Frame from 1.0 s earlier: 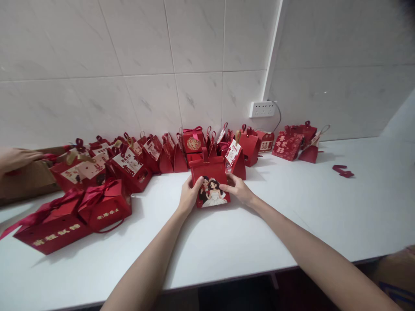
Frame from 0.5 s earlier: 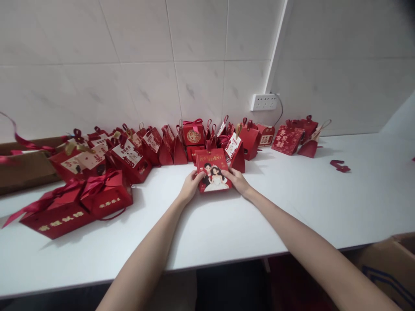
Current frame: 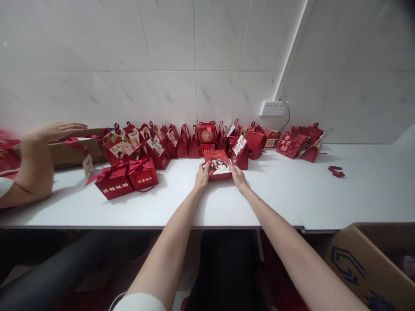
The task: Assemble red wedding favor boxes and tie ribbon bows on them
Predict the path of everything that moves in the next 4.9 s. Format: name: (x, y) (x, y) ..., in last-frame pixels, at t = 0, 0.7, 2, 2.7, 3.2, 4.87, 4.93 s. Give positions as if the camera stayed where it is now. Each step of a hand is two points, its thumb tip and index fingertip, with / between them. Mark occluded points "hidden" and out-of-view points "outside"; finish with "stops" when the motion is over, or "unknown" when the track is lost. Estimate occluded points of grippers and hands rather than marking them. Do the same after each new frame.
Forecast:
left hand: (207, 161)/(207, 162) (215, 166)/(213, 171) (203, 169)/(208, 168) (207, 168)/(204, 170) (216, 173)/(210, 163) (200, 117)/(194, 119) (204, 115)/(197, 116)
right hand: (230, 164)/(226, 167) (223, 164)/(224, 169) (234, 163)/(230, 169) (226, 166)/(228, 167) (224, 170)/(224, 167) (215, 98)/(224, 112) (208, 103)/(220, 112)

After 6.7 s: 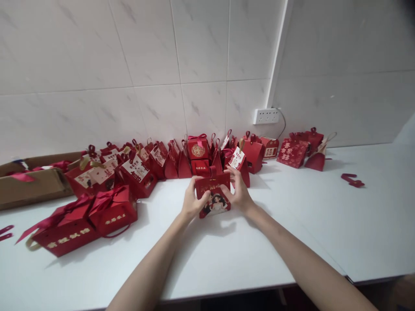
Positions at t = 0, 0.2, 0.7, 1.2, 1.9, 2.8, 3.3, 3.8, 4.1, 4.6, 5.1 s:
red favor box with bride and groom picture: (214, 195) (217, 199) (218, 208) (218, 213) (218, 210) (219, 211) (219, 212) (220, 212) (220, 212) (219, 208) (222, 205)
left hand: (209, 189)/(205, 180) (211, 184)/(211, 186) (214, 189)/(212, 193) (214, 191)/(213, 191) (213, 188)/(212, 188) (216, 190)/(214, 191) (216, 191)/(218, 189) (217, 191)/(218, 189) (217, 191)/(217, 189) (215, 190)/(214, 190) (216, 190)/(215, 195)
right hand: (221, 186)/(225, 170) (222, 187)/(219, 182) (222, 189)/(221, 188) (221, 190)/(221, 191) (239, 177)/(232, 187) (219, 188)/(222, 179) (219, 186)/(220, 188) (219, 186)/(220, 188) (222, 186)/(221, 188) (268, 165)/(263, 163) (263, 170)/(262, 164)

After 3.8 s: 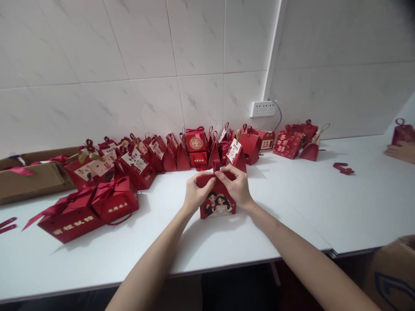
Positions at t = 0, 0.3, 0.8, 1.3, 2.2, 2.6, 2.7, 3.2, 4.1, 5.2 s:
red favor box with bride and groom picture: (217, 195) (217, 195) (217, 193) (219, 190) (217, 193) (217, 193) (217, 193) (217, 193) (230, 216) (218, 205)
red box with white flap and gold loop: (235, 155) (235, 155) (235, 155) (235, 155) (235, 155) (235, 155) (235, 155) (235, 155) (220, 168) (148, 169)
black elastic band: hidden hidden hidden hidden (254, 170) (249, 202) (259, 217) (328, 279) hidden hidden
left hand: (215, 178)/(215, 176) (214, 178)/(214, 176) (212, 177)/(211, 178) (213, 177)/(213, 182) (225, 190)/(221, 182) (245, 217)/(253, 215) (255, 238)/(261, 238) outside (221, 213)/(225, 202) (205, 199)/(208, 199)
right hand: (216, 172)/(218, 175) (219, 172)/(218, 174) (264, 153)/(259, 152) (259, 160)/(259, 155) (263, 157)/(262, 169) (255, 202)/(243, 193) (251, 213)/(247, 185) (231, 200)/(227, 178) (223, 175)/(225, 165) (178, 176)/(177, 172)

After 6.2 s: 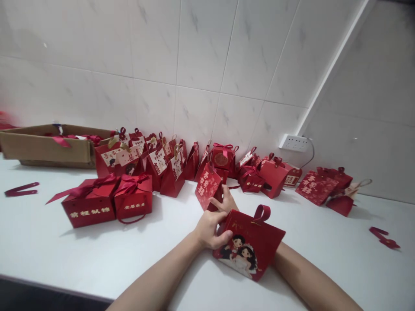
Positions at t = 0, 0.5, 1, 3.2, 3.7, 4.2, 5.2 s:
red favor box with bride and groom picture: (249, 245) (223, 217) (241, 229) (251, 233) (247, 238) stops
red triangular box with gold lettering: (209, 186) (199, 184) (189, 181) stops
red faceted box with gold medallion: (251, 180) (251, 180) (251, 180) (253, 196) (241, 194) (227, 192) (234, 192)
left hand: (232, 231)/(229, 229) (211, 203)/(210, 209) (229, 227)/(232, 214) (197, 207)/(203, 188) (239, 237)/(239, 221) (240, 239)/(242, 220) (238, 235)/(240, 217)

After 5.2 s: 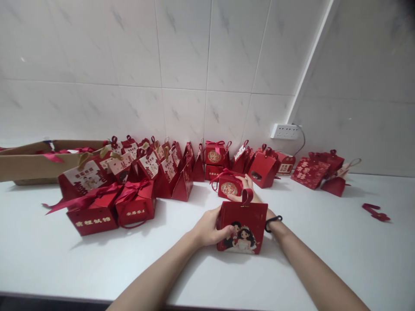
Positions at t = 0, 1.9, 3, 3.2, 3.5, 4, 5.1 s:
red faceted box with gold medallion: (230, 187) (202, 181) stops
bunch of red ribbon strips: hidden hidden hidden (277, 195) (298, 160) hidden hidden
left hand: (234, 228)/(235, 211) (234, 226)/(233, 220) (231, 225)/(232, 216) (231, 225)/(231, 216) (231, 224)/(231, 216) (232, 225)/(233, 216) (234, 218)/(232, 219)
right hand: (231, 192)/(237, 176) (234, 180)/(231, 177) unknown

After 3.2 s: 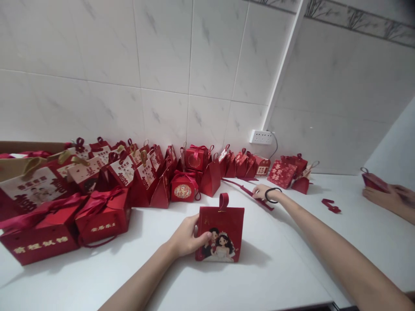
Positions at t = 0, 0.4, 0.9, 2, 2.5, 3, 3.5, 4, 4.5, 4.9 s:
bunch of red ribbon strips: (255, 197) (272, 164) hidden hidden hidden hidden hidden hidden hidden hidden
red ribbon strip: (250, 181) (250, 181) (250, 181) (249, 179) (250, 178) (267, 179) (259, 180) (256, 174) stops
right hand: (251, 194)/(252, 196) (268, 161)/(261, 158) (232, 191)/(236, 185) (250, 182)/(250, 181) (250, 182)/(252, 183) (263, 173)/(265, 175) (254, 189)/(255, 185) (236, 188)/(235, 185) (224, 181)/(226, 181) (219, 160)/(227, 159)

